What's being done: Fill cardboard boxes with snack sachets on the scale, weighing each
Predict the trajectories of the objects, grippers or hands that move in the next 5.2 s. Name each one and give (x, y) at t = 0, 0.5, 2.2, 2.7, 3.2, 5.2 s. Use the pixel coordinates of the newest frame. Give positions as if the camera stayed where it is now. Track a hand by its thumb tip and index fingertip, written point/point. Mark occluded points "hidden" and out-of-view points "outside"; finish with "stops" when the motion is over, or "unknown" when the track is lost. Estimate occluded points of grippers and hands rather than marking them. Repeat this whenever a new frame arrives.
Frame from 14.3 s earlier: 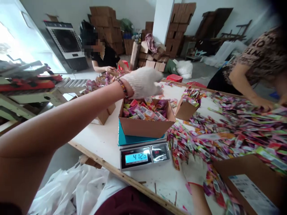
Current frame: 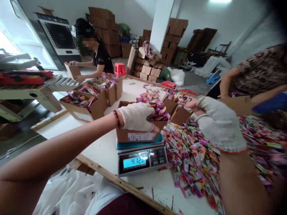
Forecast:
labelled cardboard box of sachets: (141, 124) (139, 125) hidden hidden (80, 119) (80, 119)
open cardboard box of sachets: (178, 110) (178, 110) (184, 111) (152, 119) (153, 118) (152, 115)
left hand: (157, 130)/(152, 116) (145, 132)/(149, 119) unknown
right hand: (191, 108)/(185, 107) (158, 117)/(160, 120) (183, 110)/(185, 111) (170, 130)/(166, 130) (158, 126)/(171, 89) (180, 115)/(187, 94)

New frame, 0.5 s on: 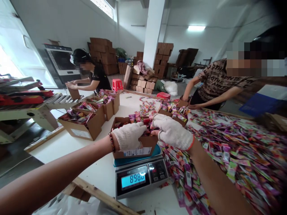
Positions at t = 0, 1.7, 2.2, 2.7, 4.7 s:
labelled cardboard box of sachets: (135, 139) hidden hidden (79, 137) (79, 137)
open cardboard box of sachets: (174, 114) (178, 119) (147, 131) (147, 131) (147, 128)
right hand: (152, 129)/(153, 132) (177, 120)/(180, 121) (165, 141)/(161, 141) (153, 138)/(160, 103) (171, 126)/(175, 106)

